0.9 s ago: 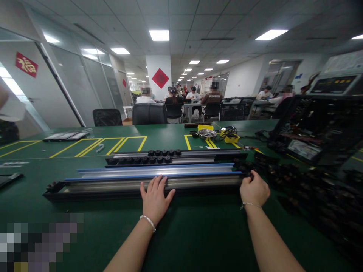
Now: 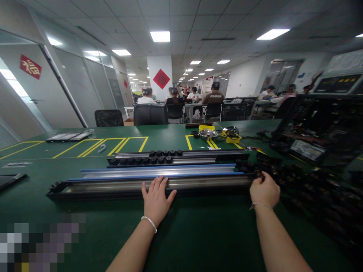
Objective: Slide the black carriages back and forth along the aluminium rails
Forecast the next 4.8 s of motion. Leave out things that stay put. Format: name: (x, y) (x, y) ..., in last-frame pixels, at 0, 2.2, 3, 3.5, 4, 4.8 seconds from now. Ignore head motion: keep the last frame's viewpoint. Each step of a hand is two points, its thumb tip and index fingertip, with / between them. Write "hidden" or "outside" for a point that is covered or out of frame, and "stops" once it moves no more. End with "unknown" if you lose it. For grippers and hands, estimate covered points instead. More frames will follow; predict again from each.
black wheeled carriage: (259, 177) (269, 177) hidden hidden hidden hidden
black wheeled carriage: (57, 187) (57, 187) hidden hidden (60, 188) (68, 186)
left hand: (173, 190)/(168, 179) (173, 190)/(169, 188) (87, 173)/(70, 168) unknown
right hand: (260, 180)/(262, 172) (261, 178)/(259, 170) (229, 179)/(226, 174) (229, 180)/(225, 174) (229, 180)/(225, 174) (225, 189)/(224, 181)

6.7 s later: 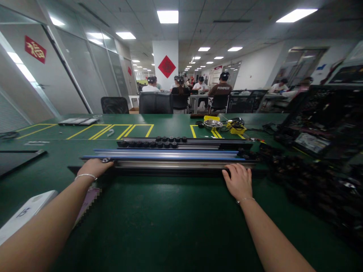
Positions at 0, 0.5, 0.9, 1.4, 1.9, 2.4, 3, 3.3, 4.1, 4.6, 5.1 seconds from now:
black wheeled carriage: (105, 161) (107, 161) (111, 161) (117, 161) (122, 162) (127, 162) (129, 163) (130, 163) (134, 163) (140, 163) (144, 163)
left hand: (115, 162)/(105, 166) (116, 162)/(106, 167) (120, 162)/(109, 168) (126, 162)/(116, 169) unknown

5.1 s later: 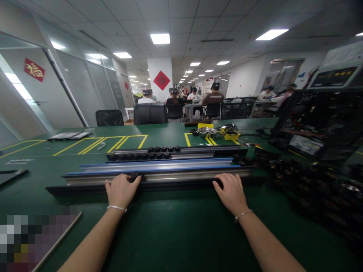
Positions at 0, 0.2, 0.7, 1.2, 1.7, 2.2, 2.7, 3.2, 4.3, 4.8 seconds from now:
black wheeled carriage: (133, 178) (137, 177) (142, 177) (147, 177) (152, 176) (157, 176) (161, 176) (164, 176) (169, 176) (170, 175)
left hand: (141, 176)/(131, 179) (143, 176)/(134, 180) (147, 177)/(139, 180) (149, 178)/(143, 179) (151, 180)/(148, 179) (154, 181)/(152, 179) (157, 183)/(156, 180) (160, 186)/(160, 179) (162, 189)/(164, 178) (162, 190)/(166, 178)
right hand: (216, 182)/(215, 179) (216, 182)/(215, 179) (216, 182)/(215, 180) (216, 182)/(215, 179) (216, 182)/(215, 179) (216, 181)/(215, 179) (216, 181)/(215, 179) (216, 182)/(215, 179) (169, 178)/(171, 168) (169, 176)/(169, 170)

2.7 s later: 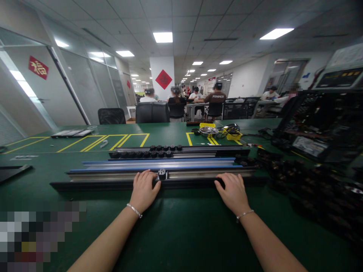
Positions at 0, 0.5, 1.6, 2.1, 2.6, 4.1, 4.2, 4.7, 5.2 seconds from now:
black wheeled carriage: (163, 175) (165, 175) (170, 174) (171, 174) (175, 173) (180, 173) (181, 173) (184, 173) (187, 172)
left hand: (159, 182)/(157, 178) (161, 184)/(161, 178) (163, 188)/(166, 176) stops
right hand: (217, 181)/(217, 179) (217, 181)/(217, 178) (170, 177)/(173, 166) (170, 174)/(171, 168) (174, 174)/(176, 167) (180, 174)/(184, 165) (180, 173)/(184, 165) (184, 173)/(187, 165) (187, 173)/(189, 166)

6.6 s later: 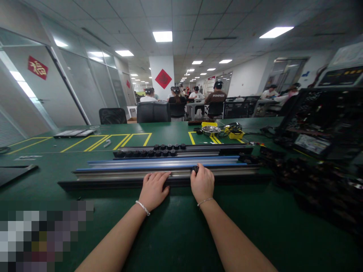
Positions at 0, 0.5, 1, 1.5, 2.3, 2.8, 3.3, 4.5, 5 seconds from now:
black wheeled carriage: (195, 170) (200, 172) (201, 171) (206, 172) (212, 171) (216, 170) (219, 170) (229, 170) (231, 171)
right hand: (195, 171)/(197, 165) (198, 173)/(201, 170) (199, 172)/(202, 170) (204, 172)/(207, 171) (210, 171)/(213, 170) (213, 171)/(216, 170) (217, 170)/(220, 170) (227, 170)/(231, 169) (228, 171)/(231, 170)

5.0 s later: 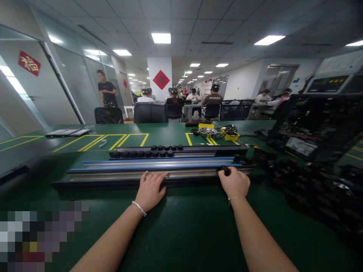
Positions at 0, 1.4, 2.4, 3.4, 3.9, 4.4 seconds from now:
black wheeled carriage: (226, 172) (239, 172) (248, 171) (253, 171) (256, 172) (257, 171)
right hand: (223, 171)/(227, 171) (236, 171)/(239, 169) (245, 171)/(247, 169) (250, 171)/(253, 168) (252, 171)/(255, 168) (253, 170)/(258, 169)

